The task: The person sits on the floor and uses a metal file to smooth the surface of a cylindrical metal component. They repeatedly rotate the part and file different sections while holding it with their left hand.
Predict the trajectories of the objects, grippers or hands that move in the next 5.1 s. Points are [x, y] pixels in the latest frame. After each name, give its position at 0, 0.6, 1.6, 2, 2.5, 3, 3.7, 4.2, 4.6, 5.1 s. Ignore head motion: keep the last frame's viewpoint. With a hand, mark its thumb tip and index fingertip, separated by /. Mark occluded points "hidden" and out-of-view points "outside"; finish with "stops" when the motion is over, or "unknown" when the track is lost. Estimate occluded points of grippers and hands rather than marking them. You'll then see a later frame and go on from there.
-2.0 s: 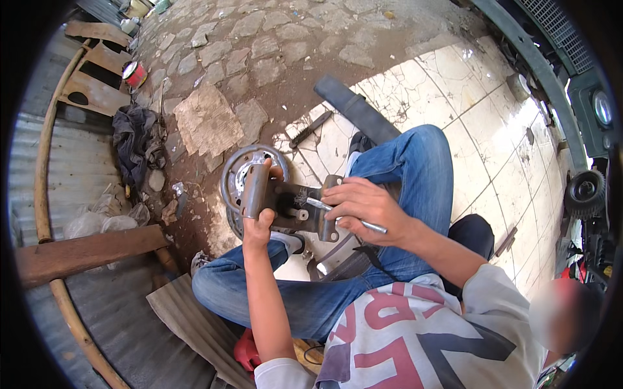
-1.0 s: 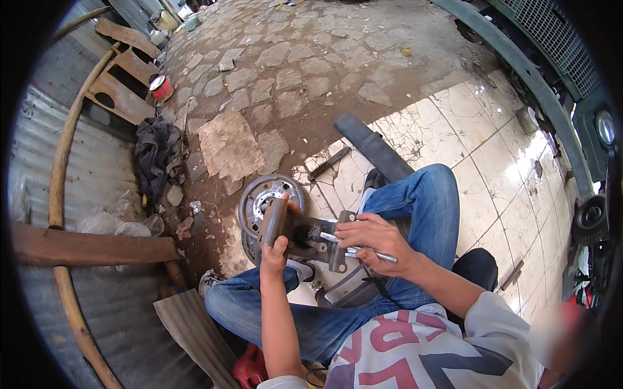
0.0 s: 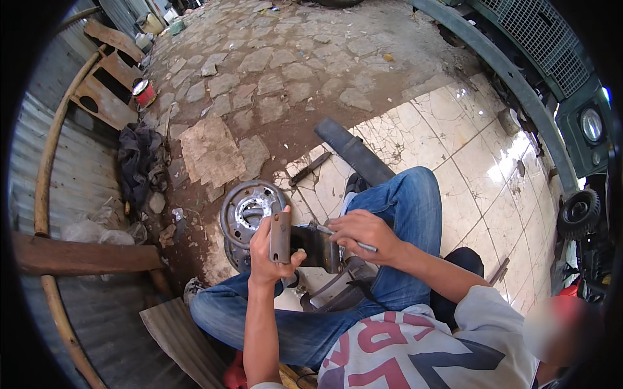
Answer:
rusty metal mounting bracket: [307, 243] [303, 243] [295, 240] [293, 239] [296, 239] [294, 239] [289, 237] [297, 235] [306, 239] [311, 236]
slim silver metal file: [345, 237] [339, 247] [337, 260] [338, 258] [342, 253] [335, 236] [338, 241] [335, 243] [342, 238] [345, 242]
left hand: [312, 254]/[286, 210] [305, 246]/[284, 209] [300, 251]/[276, 208] [296, 252]/[271, 209] [299, 250]/[276, 207] [292, 249]/[272, 204] [267, 239]/[264, 203] [309, 253]/[274, 205] [307, 239]/[284, 209] [311, 243]/[291, 209]
right hand: [340, 244]/[336, 239] [332, 259]/[332, 248] [327, 268]/[326, 260] [329, 265]/[326, 256] [335, 258]/[331, 252] [327, 242]/[326, 235] [333, 249]/[328, 242] [336, 253]/[325, 235] [342, 240]/[327, 227] [334, 247]/[329, 235]

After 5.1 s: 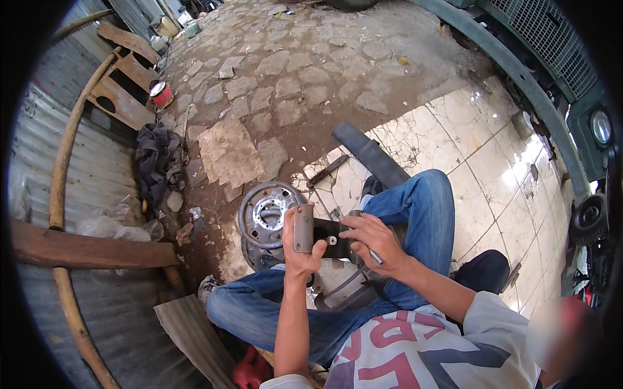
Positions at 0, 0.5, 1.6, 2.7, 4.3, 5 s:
rusty metal mounting bracket: [329, 235] [321, 235] [319, 227] [315, 233] [319, 236] [306, 231]
slim silver metal file: [361, 242] [354, 230] [358, 213] [355, 235] [349, 250] [343, 272]
left hand: [329, 242]/[310, 209] [315, 251]/[293, 218] [317, 235]/[292, 205] [307, 235]/[286, 212] [310, 237]/[296, 214] [294, 232]/[279, 214]
right hand: [351, 247]/[345, 235] [369, 231]/[354, 208] [371, 209]/[347, 206] [348, 240]/[345, 232] [344, 257]/[339, 243] [338, 285]/[331, 271]

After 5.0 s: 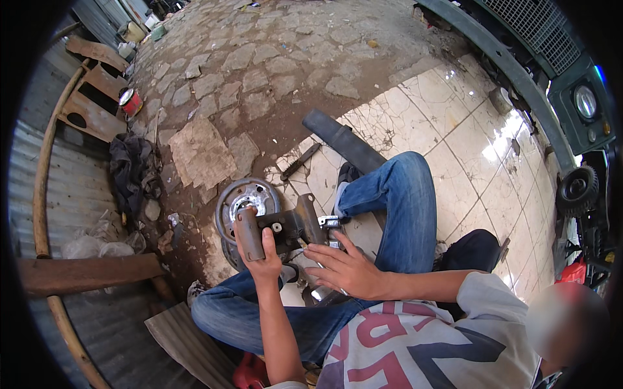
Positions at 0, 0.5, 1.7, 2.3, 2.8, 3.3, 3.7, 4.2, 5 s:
rusty metal mounting bracket: [278, 229] [277, 230] [264, 221] [266, 230] [275, 228] [276, 226] [281, 229] [283, 230] [287, 227]
slim silver metal file: [322, 266] [311, 247] [318, 265] [309, 233] [314, 257] [317, 246] [312, 234] [310, 222] [319, 239]
left hand: [266, 231]/[249, 214] [272, 231]/[252, 217] [251, 221]/[235, 211] [255, 230]/[234, 214] [263, 232]/[240, 216] [267, 232]/[244, 215] [276, 234]/[253, 216] [284, 234]/[262, 213] [289, 233]/[268, 208]
right hand: [318, 281]/[309, 267] [297, 248]/[289, 231] [313, 278]/[297, 260] [299, 243]/[294, 224] [313, 260]/[299, 250] [317, 245]/[302, 241] [302, 226]/[298, 235] [299, 212]/[295, 227] [307, 236]/[303, 239]

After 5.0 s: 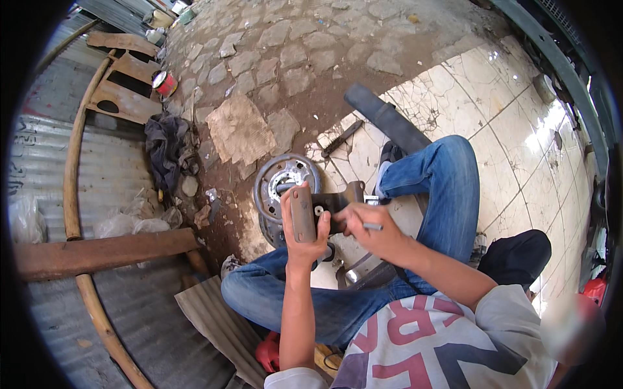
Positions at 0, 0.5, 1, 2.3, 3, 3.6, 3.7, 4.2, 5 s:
rusty metal mounting bracket: [324, 209] [322, 206] [322, 210] [321, 211] [319, 211] [323, 213] [323, 213] [305, 210] [318, 208]
slim silver metal file: [356, 224] [351, 237] [355, 221] [355, 234] [342, 246] [353, 249] [358, 248] [371, 239] [354, 237]
left hand: [327, 215]/[305, 189] [321, 208]/[302, 188] [319, 221]/[296, 191] [304, 226]/[290, 191] [316, 218]/[290, 190] [313, 219]/[295, 194] [309, 220]/[293, 194] [283, 222]/[268, 198] [325, 211]/[299, 181]
right hand: [345, 219]/[341, 222] [343, 225]/[341, 226] [350, 214]/[340, 218] [351, 230]/[345, 230] [334, 249]/[337, 242] [347, 245]/[339, 239] [351, 246]/[341, 239] [371, 236]/[356, 231] [350, 235]/[340, 225]

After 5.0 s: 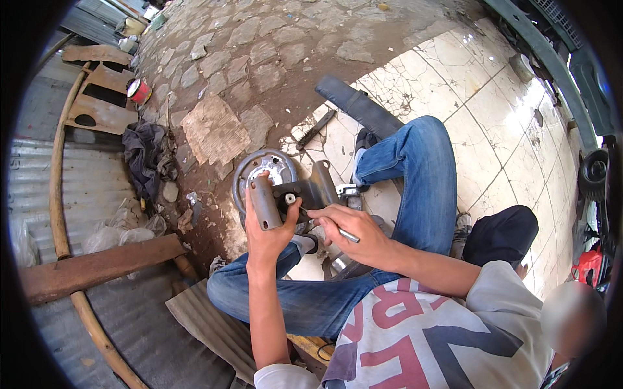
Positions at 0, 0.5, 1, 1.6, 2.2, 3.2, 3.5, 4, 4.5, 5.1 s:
rusty metal mounting bracket: [290, 198] [299, 192] [309, 195] [296, 201] [301, 201] [311, 204] [311, 204] [304, 203] stops
slim silver metal file: [328, 225] [330, 220] [341, 213] [342, 215] [342, 213] [343, 221] [349, 222] [341, 235] [337, 220] [343, 220]
left hand: [297, 201]/[269, 173] [295, 194]/[280, 166] [328, 203]/[294, 174] [306, 220]/[276, 177] [307, 221]/[279, 176] [318, 232]/[292, 177] [316, 230]/[286, 177] [307, 224]/[277, 177] [307, 220]/[280, 176] [301, 206]/[282, 178]
right hand: [324, 222]/[314, 214] [325, 220]/[316, 210] [334, 209]/[328, 207] [333, 213]/[325, 213] [334, 215]/[325, 214] [343, 216]/[333, 218] [343, 222]/[335, 224] [334, 226]/[326, 227] [330, 215]/[321, 216] [333, 219]/[325, 219]

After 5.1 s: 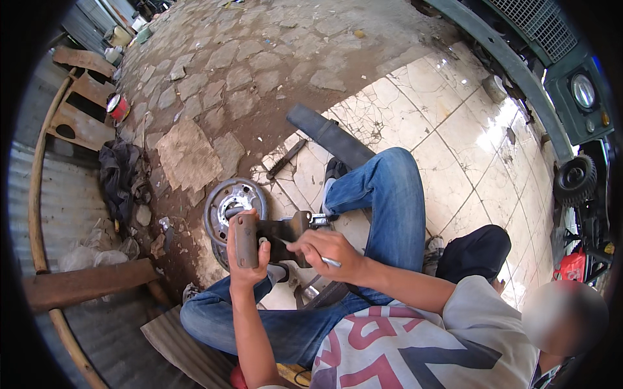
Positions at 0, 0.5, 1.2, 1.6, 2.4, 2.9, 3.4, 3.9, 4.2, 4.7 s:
rusty metal mounting bracket: [272, 237] [268, 232] [271, 235] [269, 234] [263, 236] [263, 242] [270, 240] [276, 239] [273, 240] [259, 240]
slim silver metal file: [311, 253] [299, 252] [306, 252] [307, 257] [307, 253] [302, 253] [309, 252] [312, 247] [314, 253] [294, 249]
left hand: [269, 240]/[251, 212] [268, 236]/[250, 210] [268, 235]/[253, 211] [271, 238]/[248, 210] [259, 247]/[235, 217] [276, 250]/[243, 218] [281, 246]/[253, 215] [282, 242]/[258, 213] [278, 242]/[254, 212] [262, 244]/[243, 209]

